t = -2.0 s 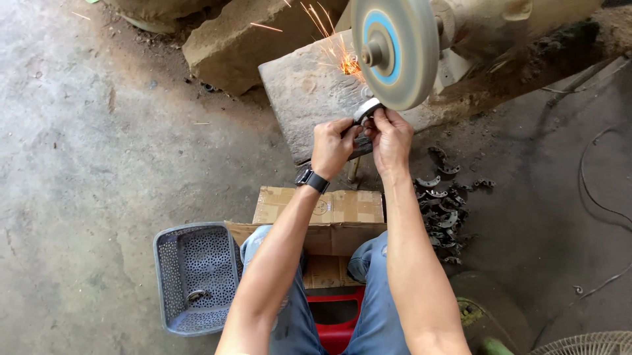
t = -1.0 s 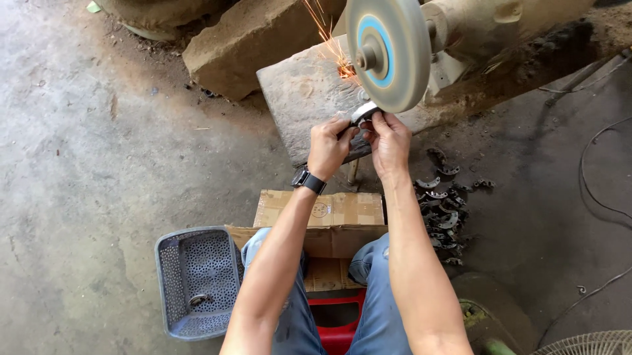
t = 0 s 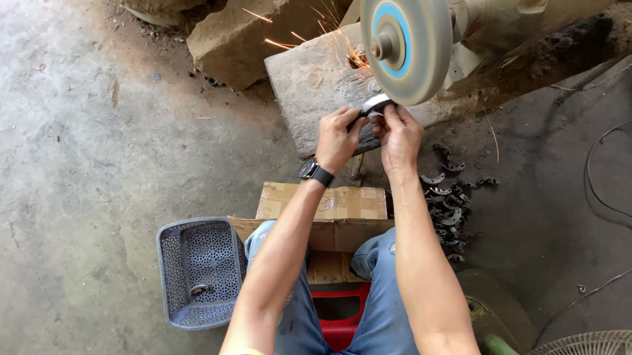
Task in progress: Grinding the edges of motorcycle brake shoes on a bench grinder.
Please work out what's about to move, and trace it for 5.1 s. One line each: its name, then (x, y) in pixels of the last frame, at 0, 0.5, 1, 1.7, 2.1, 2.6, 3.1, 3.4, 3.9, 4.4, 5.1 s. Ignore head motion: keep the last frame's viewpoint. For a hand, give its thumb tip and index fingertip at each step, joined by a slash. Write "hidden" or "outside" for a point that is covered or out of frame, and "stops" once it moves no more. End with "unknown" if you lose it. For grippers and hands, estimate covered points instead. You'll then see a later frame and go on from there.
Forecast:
curved metal brake shoe: (374, 104) (378, 106) (381, 111) (384, 109) (383, 107) (384, 109) (396, 111) (407, 111) (407, 111) (395, 106) (392, 112)
left hand: (365, 119)/(364, 110) (369, 119)/(368, 112) (364, 125)/(365, 116) (374, 127)/(371, 123) (371, 124)/(368, 117) (375, 120)/(372, 113) (388, 124)/(385, 118) (397, 122)/(395, 116) (401, 121)/(398, 114) (374, 120)/(375, 112) (388, 118)/(387, 111)
right hand: (389, 107)/(383, 101) (396, 106)/(390, 100) (391, 115)/(384, 109) (395, 111)/(389, 109) (394, 111)/(387, 107) (403, 112)/(398, 105) (413, 110)/(408, 103) (424, 106)/(420, 98) (429, 103)/(424, 96) (403, 110)/(397, 105) (411, 110)/(408, 102)

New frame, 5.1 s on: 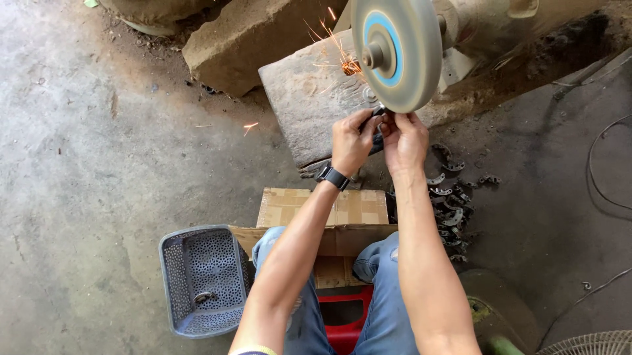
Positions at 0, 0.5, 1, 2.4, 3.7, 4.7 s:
curved metal brake shoe: (381, 110) (380, 110) (382, 104) (375, 108) (386, 109) (357, 101)
left hand: (377, 117)/(376, 109) (376, 119)/(374, 112) (366, 121)/(366, 112) (360, 122)/(360, 114) (376, 121)/(374, 114) (338, 115)/(337, 107)
right hand: (401, 108)/(398, 100) (400, 109)/(396, 101) (393, 109)/(388, 103) (389, 111)/(383, 105) (404, 109)/(398, 103) (367, 110)/(360, 105)

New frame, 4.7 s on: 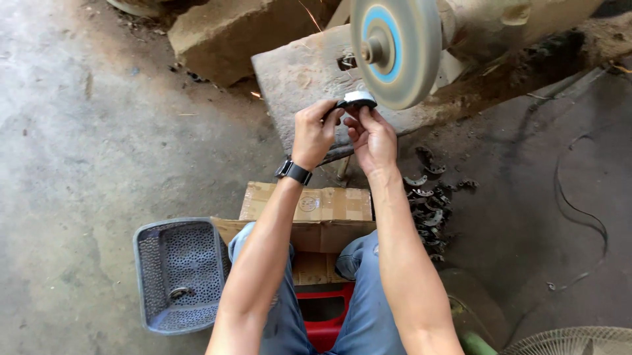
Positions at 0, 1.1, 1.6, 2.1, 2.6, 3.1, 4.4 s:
curved metal brake shoe: (357, 99) (372, 104) (374, 100) (359, 98) stops
left hand: (339, 112)/(338, 103) (352, 114)/(353, 105) (361, 116)/(359, 109) (341, 116)/(341, 107) (345, 122)/(345, 115) (343, 118)/(344, 111) (340, 117)/(340, 108)
right hand: (366, 108)/(359, 103) (381, 112)/(375, 104) (386, 105)/(380, 99) (368, 105)/(362, 98) (370, 107)/(365, 100) (370, 104)/(363, 99) (366, 109)/(358, 104)

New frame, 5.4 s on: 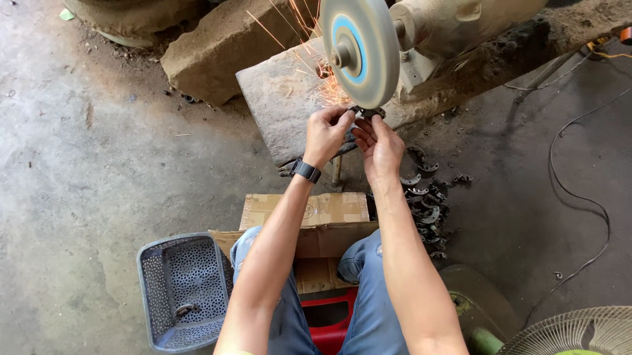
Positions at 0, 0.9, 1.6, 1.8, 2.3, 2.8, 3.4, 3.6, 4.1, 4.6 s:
curved metal brake shoe: (365, 111) (361, 116) (352, 116) (350, 120) (321, 169) (299, 198) (294, 197) (255, 213) (204, 259) (220, 246)
left hand: (352, 113)/(353, 113) (340, 124)/(344, 114) (337, 130)/(337, 121) (333, 134)/(334, 125) (325, 198)/(322, 183) (301, 227)/(300, 209) (300, 228)/(299, 208) (273, 242)/(268, 224) (210, 262)/(209, 263) (227, 244)/(222, 247)
right hand: (378, 117)/(368, 116) (367, 118)/(361, 113) (359, 114)/(353, 111) (357, 120)/(351, 115) (327, 159)/(316, 162) (303, 189)/(294, 189) (300, 189)/(291, 192) (261, 203)/(256, 206) (166, 273)/(164, 266) (186, 273)/(185, 261)

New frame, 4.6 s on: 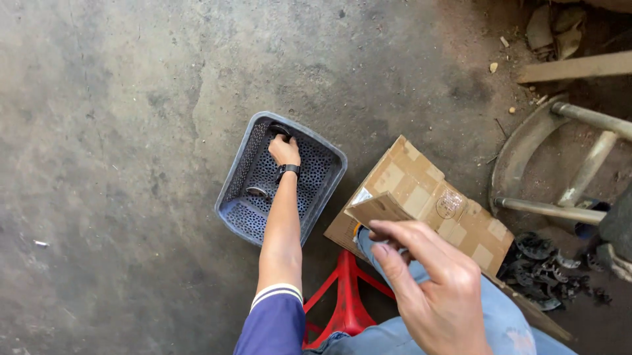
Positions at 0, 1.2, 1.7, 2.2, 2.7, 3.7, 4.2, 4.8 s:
curved metal brake shoe: (280, 129) hidden hidden (256, 145) stops
curved metal brake shoe: hidden hidden (503, 245) outside outside outside outside outside
left hand: (293, 136)/(286, 135) outside outside outside outside outside outside outside
right hand: (378, 245)/(382, 224) (533, 269)/(535, 267) (497, 245)/(500, 245) outside outside outside outside outside

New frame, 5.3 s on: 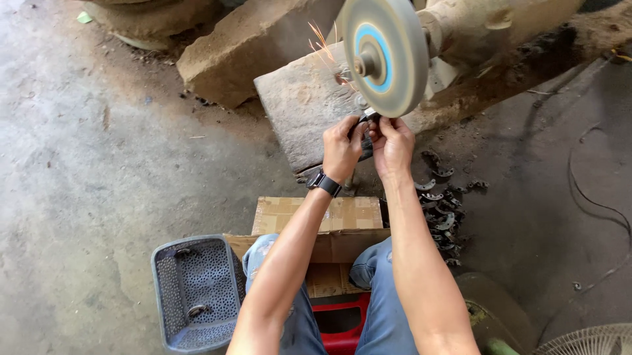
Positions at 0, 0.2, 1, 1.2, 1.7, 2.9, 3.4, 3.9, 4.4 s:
curved metal brake shoe: (368, 114) (364, 115) (376, 119) (366, 115) (362, 119) (350, 116) (352, 117) (357, 114) (354, 118)
left hand: (363, 124)/(361, 121) (349, 130)/(348, 122) (360, 124)/(359, 116) (353, 126)/(352, 118) (355, 132)/(352, 129) (335, 133)/(334, 125) (343, 136)/(342, 131) stops
right hand: (384, 115)/(380, 109) (372, 119)/(368, 113) (385, 119)/(380, 116) (377, 119)/(372, 114) (376, 119)/(374, 112) (358, 121)/(353, 116) (362, 119)/(358, 115) (365, 115)/(360, 111) (362, 120)/(358, 115)

